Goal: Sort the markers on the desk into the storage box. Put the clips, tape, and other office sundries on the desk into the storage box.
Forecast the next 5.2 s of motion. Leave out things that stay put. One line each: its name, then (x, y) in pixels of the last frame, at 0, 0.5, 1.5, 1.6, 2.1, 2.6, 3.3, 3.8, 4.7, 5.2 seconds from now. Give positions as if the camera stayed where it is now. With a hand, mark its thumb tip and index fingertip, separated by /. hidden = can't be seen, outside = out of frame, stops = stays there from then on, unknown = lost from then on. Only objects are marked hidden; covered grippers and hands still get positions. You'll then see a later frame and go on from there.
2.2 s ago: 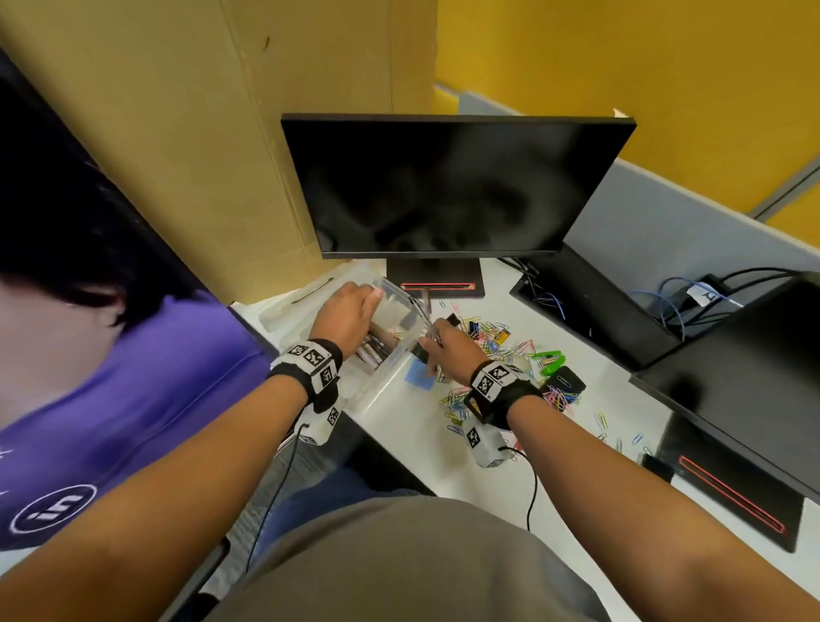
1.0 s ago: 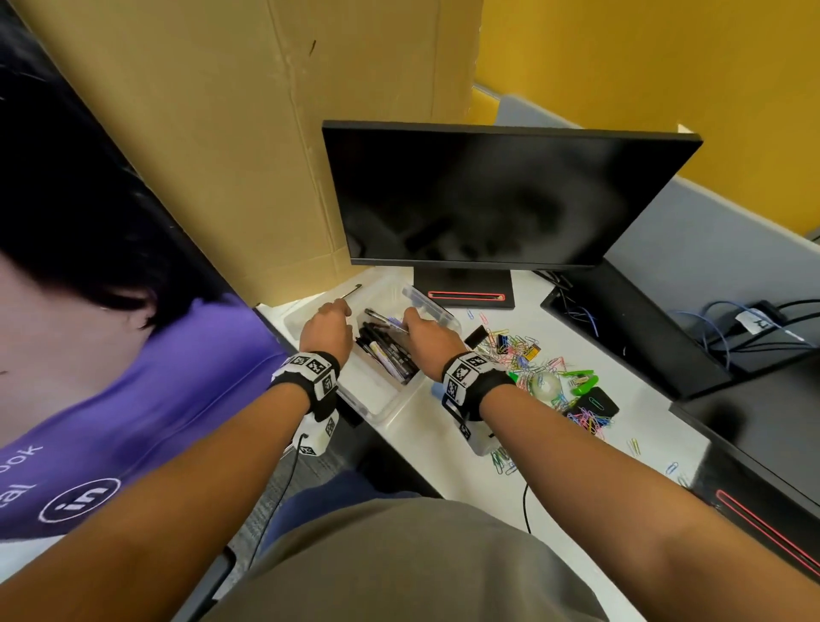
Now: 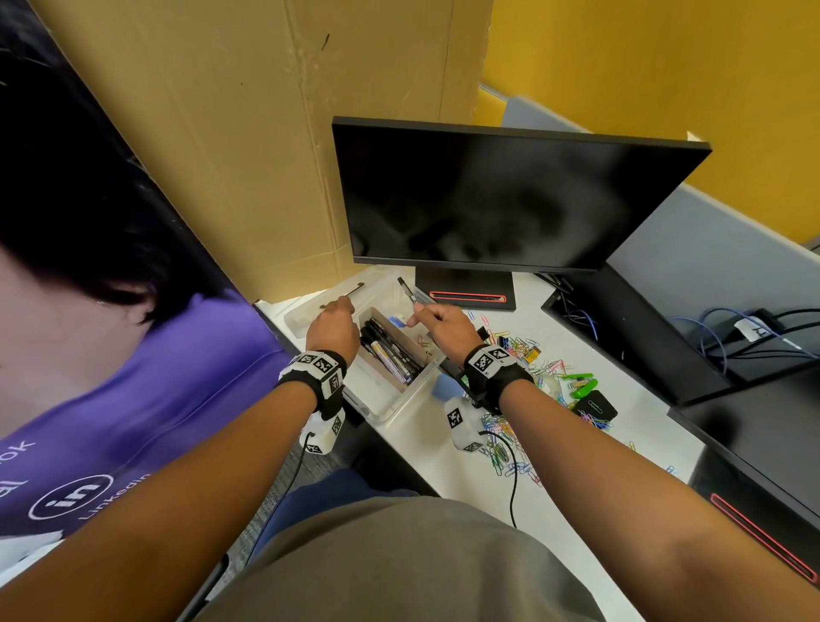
slim grey marker pen: (410, 294) (396, 316) hidden hidden hidden hidden hidden hidden hidden hidden
light blue small case: (446, 387) (446, 387) (446, 387) (446, 387) (446, 387) (446, 387) (446, 387) (449, 403) (470, 373) (421, 296)
green translucent small case: (474, 375) (474, 375) (474, 375) (474, 375) (474, 375) (474, 375) (474, 375) (471, 372) (504, 362) (473, 327)
left hand: (348, 324)/(349, 310) (348, 325)/(349, 310) (347, 328)/(349, 312) (346, 328)/(349, 312) (366, 325)/(367, 309) (471, 337)/(479, 327) (443, 404)/(457, 378) (459, 405)/(451, 384) (497, 370)/(485, 373) (426, 298)/(426, 290)
right hand: (417, 304)/(409, 326) (392, 319)/(387, 319) (403, 374)/(372, 347) (403, 376)/(375, 349) (416, 350)/(396, 349) (520, 372)/(502, 362) (518, 397)/(514, 380) (490, 384)/(476, 362) (509, 351)/(505, 362) (473, 299)/(481, 314)

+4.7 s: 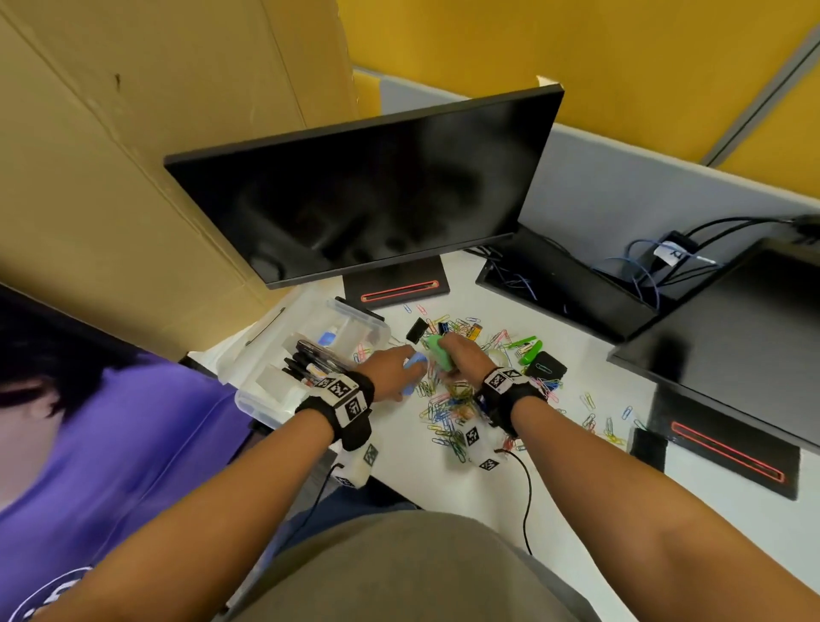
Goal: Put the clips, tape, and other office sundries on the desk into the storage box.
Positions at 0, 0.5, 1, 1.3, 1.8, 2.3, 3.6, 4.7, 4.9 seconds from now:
light blue small case: (414, 369) (348, 305) (344, 339) hidden hidden hidden hidden hidden hidden
green translucent small case: (437, 351) (394, 326) (374, 308) (369, 309) (371, 309) (366, 308) hidden (323, 332) (323, 332)
left hand: (425, 364)/(418, 369) (341, 310)/(340, 302) (325, 327)/(333, 322) (328, 328)/(329, 329) (332, 326)/(333, 331) (328, 332)/(329, 333) (287, 319)/(291, 310) (395, 320)/(393, 312) (405, 324)/(400, 306)
right hand: (438, 340)/(438, 351) (386, 300)/(398, 312) (365, 284)/(369, 293) (364, 300)/(362, 293) (365, 301)/(368, 295) (361, 301)/(363, 297) (327, 322)/(330, 324) (451, 326)/(444, 319) (481, 348)/(483, 332)

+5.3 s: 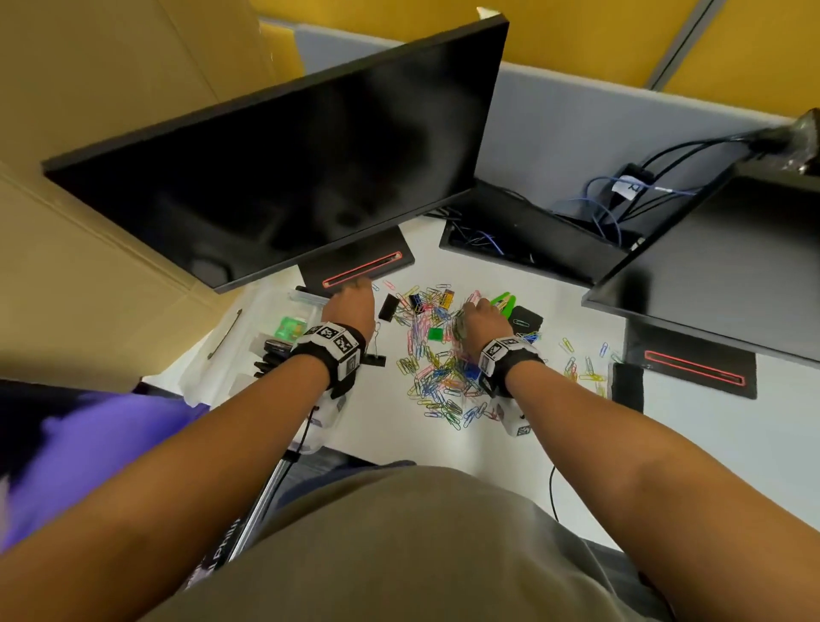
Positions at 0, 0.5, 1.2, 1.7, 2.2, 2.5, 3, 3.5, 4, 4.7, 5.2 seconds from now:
clear tape roll: (460, 327) (463, 327) (456, 344) (392, 311) (296, 308) (280, 310) hidden hidden hidden hidden hidden
left hand: (364, 309)/(361, 290) (366, 312)/(362, 291) (369, 307)/(362, 292) (329, 308)/(326, 300) (266, 340)/(260, 326) (262, 341)/(258, 329) (251, 335)/(254, 328) (255, 338)/(257, 329) (274, 336)/(270, 324) (395, 341)/(397, 328) (418, 344)/(420, 340)
right hand: (468, 331)/(470, 307) (466, 333)/(474, 313) (458, 328)/(454, 351) (403, 309)/(402, 301) (309, 305)/(303, 300) (290, 306)/(289, 297) (295, 316)/(284, 306) (302, 322)/(297, 317) (324, 314)/(315, 311) (482, 341)/(475, 334) (474, 371)/(478, 359)

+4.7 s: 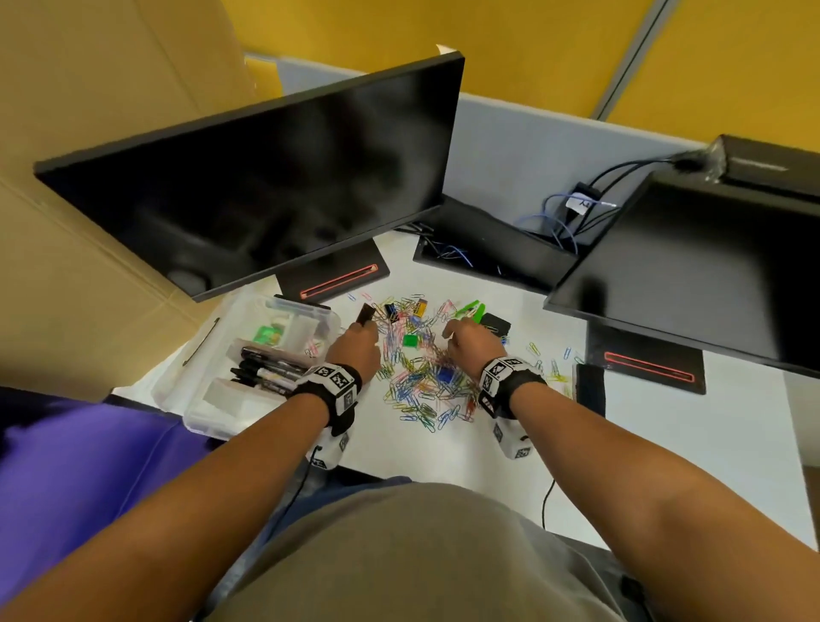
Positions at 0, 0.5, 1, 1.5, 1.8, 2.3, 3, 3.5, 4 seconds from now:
small green sharpener: (410, 340) (410, 340) (417, 341) (430, 340) (428, 340) (426, 340) (422, 339) (394, 330) (361, 320)
small dark blue sharpener: (445, 375) (445, 375) (447, 374) (451, 365) (458, 364) (459, 365) (431, 375) (431, 368) (409, 332)
left hand: (370, 344)/(372, 333) (393, 349)/(394, 345) (407, 346)/(416, 325) (434, 344)/(431, 332) (445, 336)/(444, 340) (457, 350)/(459, 338) (419, 346)/(418, 333) (399, 339)/(402, 338) (368, 317)/(377, 316)
right hand: (453, 343)/(446, 338) (447, 374)/(450, 363) (450, 379)/(452, 366) (452, 374)/(456, 362) (454, 378)/(461, 360) (465, 369)/(465, 365) (430, 382)/(436, 364) (430, 378)/(433, 368) (408, 335)/(409, 332)

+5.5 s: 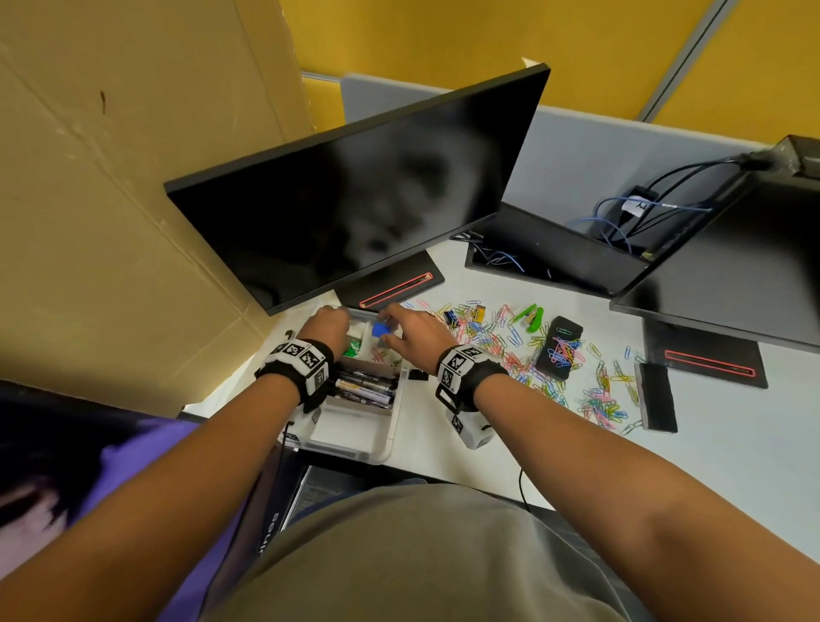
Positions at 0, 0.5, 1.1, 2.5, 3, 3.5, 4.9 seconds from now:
small dark blue sharpener: (381, 328) (341, 331) (339, 343) (342, 341) (342, 341) (342, 341) hidden
large black binder clip: (418, 375) (418, 375) (418, 375) (418, 375) (418, 375) (418, 375) (431, 324)
large black binder clip: (427, 323) (427, 323) (427, 323) (427, 323) (427, 323) (434, 335) (485, 340)
left hand: (344, 338)/(343, 325) (307, 317)/(313, 300) (316, 317)/(325, 292) (428, 321)/(430, 325) (422, 334)/(420, 335) (424, 340)/(428, 342) (425, 284)/(423, 295)
right hand: (383, 336)/(382, 319) (346, 334)/(343, 325) (347, 338)/(348, 333) (481, 318)/(477, 317) (440, 327)/(430, 309) (438, 339)/(437, 321) (484, 327)/(480, 324)

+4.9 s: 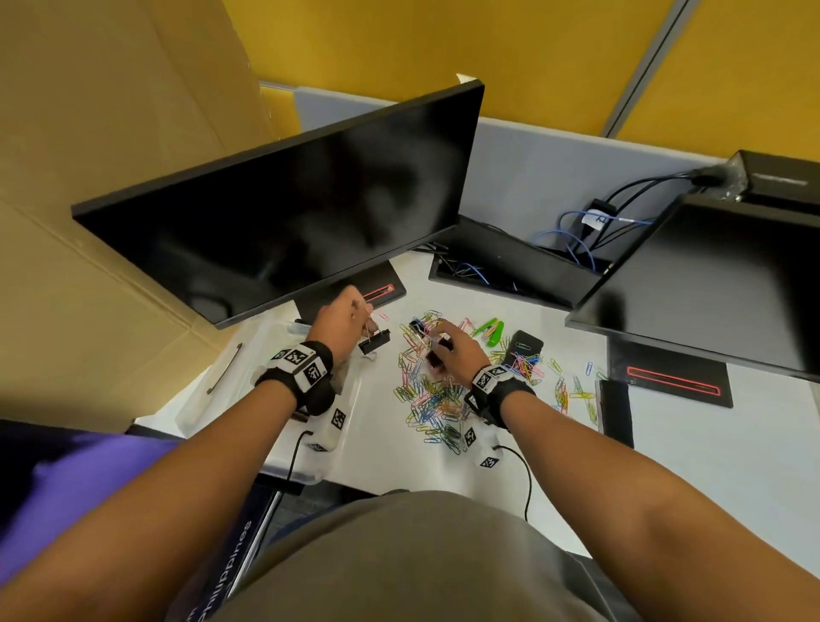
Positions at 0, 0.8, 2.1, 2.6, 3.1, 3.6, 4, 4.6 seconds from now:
large black binder clip: (374, 341) (330, 354) hidden hidden hidden hidden hidden hidden
large black binder clip: (437, 355) (369, 331) (359, 341) (357, 345) (342, 354) (332, 340) (328, 362) hidden
left hand: (366, 301)/(365, 311) (319, 325)/(316, 335) (333, 355)/(331, 353) (329, 355)/(324, 352) (328, 358)/(322, 357) (318, 346)/(315, 345) (292, 332)/(297, 334) (295, 325)/(306, 325)
right hand: (435, 343)/(431, 339) (362, 314)/(369, 319) (364, 316)/(370, 303) (358, 313)/(363, 315) (350, 319)/(351, 323) (352, 325)/(352, 331) (329, 339)/(330, 331) (330, 353)/(335, 350)

